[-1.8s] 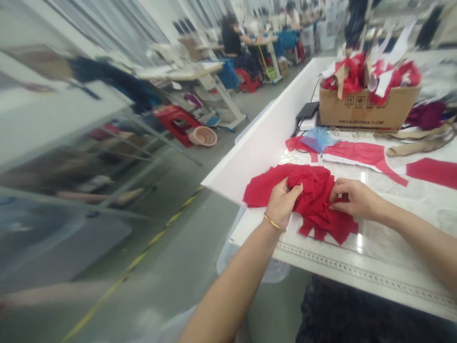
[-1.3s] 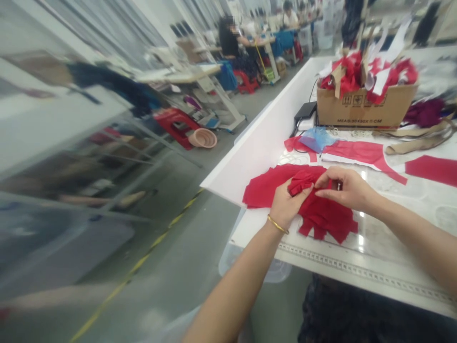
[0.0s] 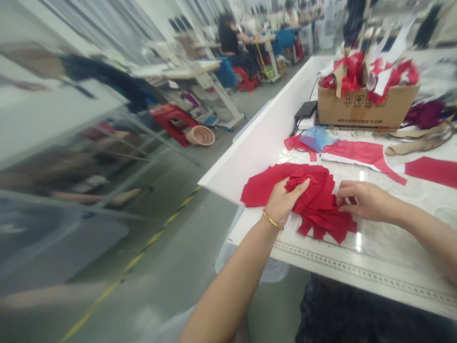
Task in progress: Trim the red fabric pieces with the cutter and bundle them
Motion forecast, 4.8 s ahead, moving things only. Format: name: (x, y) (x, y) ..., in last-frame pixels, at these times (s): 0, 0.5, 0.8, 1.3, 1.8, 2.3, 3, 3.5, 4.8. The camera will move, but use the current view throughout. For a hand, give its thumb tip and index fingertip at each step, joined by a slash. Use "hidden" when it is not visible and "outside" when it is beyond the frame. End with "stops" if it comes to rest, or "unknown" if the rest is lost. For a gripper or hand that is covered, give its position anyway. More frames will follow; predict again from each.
left hand: (313, 179)/(310, 177) (324, 194)/(317, 187) (314, 178)/(312, 180) (318, 186)/(316, 183) (328, 196)/(317, 191) (318, 178)/(315, 182) (317, 183)/(315, 183) (328, 195)/(319, 189) (316, 179)/(311, 181)
right hand: (342, 208)/(341, 210) (317, 180)/(314, 183) (335, 204)/(334, 199) (330, 196)/(331, 195) (324, 186)/(327, 187) (343, 199)/(342, 201) (336, 211)/(333, 214) (324, 189)/(322, 191) (335, 195)/(340, 200)

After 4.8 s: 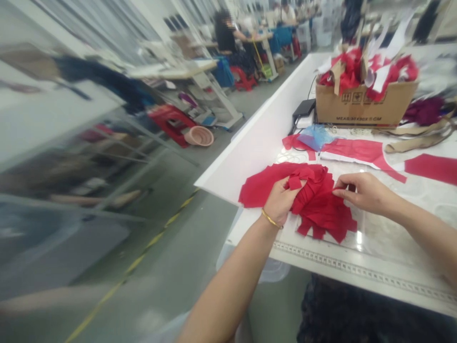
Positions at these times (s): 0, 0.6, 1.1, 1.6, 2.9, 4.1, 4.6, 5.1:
stack of red fabric pieces: (298, 196) (298, 196) (298, 197) (295, 192) (288, 189) stops
solid red fabric piece: (432, 168) (432, 168) (432, 168) (432, 168) outside (451, 237) (429, 225) (424, 229)
left hand: (314, 179)/(309, 181) (313, 178)/(306, 181) (320, 184)/(314, 190) (324, 213)/(326, 197) (405, 177)/(401, 182) (405, 195)/(383, 202) (412, 227)/(415, 218) (408, 239)/(411, 229)
right hand: (334, 195)/(339, 199) (314, 175)/(335, 188) (349, 220)/(360, 226) (370, 221)/(372, 228) (443, 192)/(438, 188) outside/(450, 213) outside/(449, 205) outside

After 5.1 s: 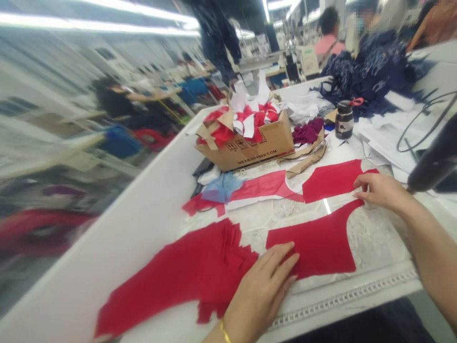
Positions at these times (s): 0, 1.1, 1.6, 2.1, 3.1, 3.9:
sheer red mesh piece: (263, 187) (269, 202) (301, 250) (311, 296) (324, 245) (312, 245)
black electric cutter: (437, 159) (437, 159) (437, 159) (437, 159) (437, 159) (401, 143)
left hand: (292, 274)/(300, 257) (295, 228)/(297, 228) (255, 227)/(262, 227) (270, 290)/(274, 292) (314, 243)/(317, 226) (367, 253)/(356, 213)
right hand: (358, 194)/(355, 190) (304, 226)/(298, 222) (334, 255)/(320, 259) unknown

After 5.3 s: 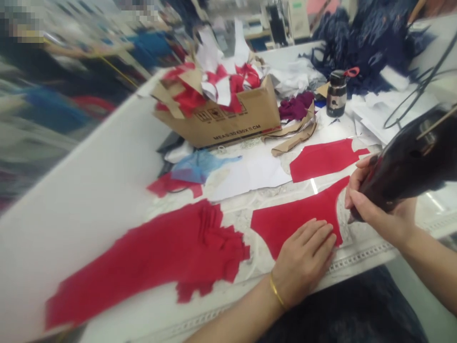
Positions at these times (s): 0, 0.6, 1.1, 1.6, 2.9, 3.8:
black electric cutter: (407, 167) (404, 183) (402, 198) (375, 209) hidden (326, 235)
left hand: (334, 247)/(336, 238) (340, 276)/(336, 232) (334, 277)/(331, 230) (254, 252)/(287, 229) (249, 254)/(269, 237) (247, 253)/(268, 232)

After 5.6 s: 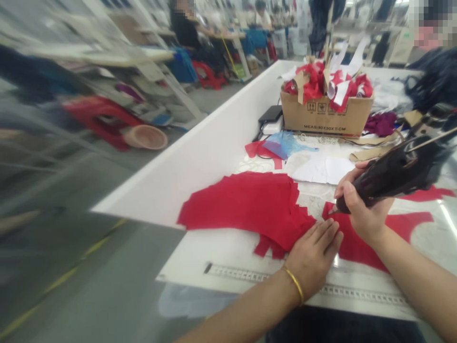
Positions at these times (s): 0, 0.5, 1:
black electric cutter: (393, 173) (401, 174) (395, 162)
right hand: (341, 182)/(355, 169) (356, 174)/(371, 163) (348, 169)/(360, 159)

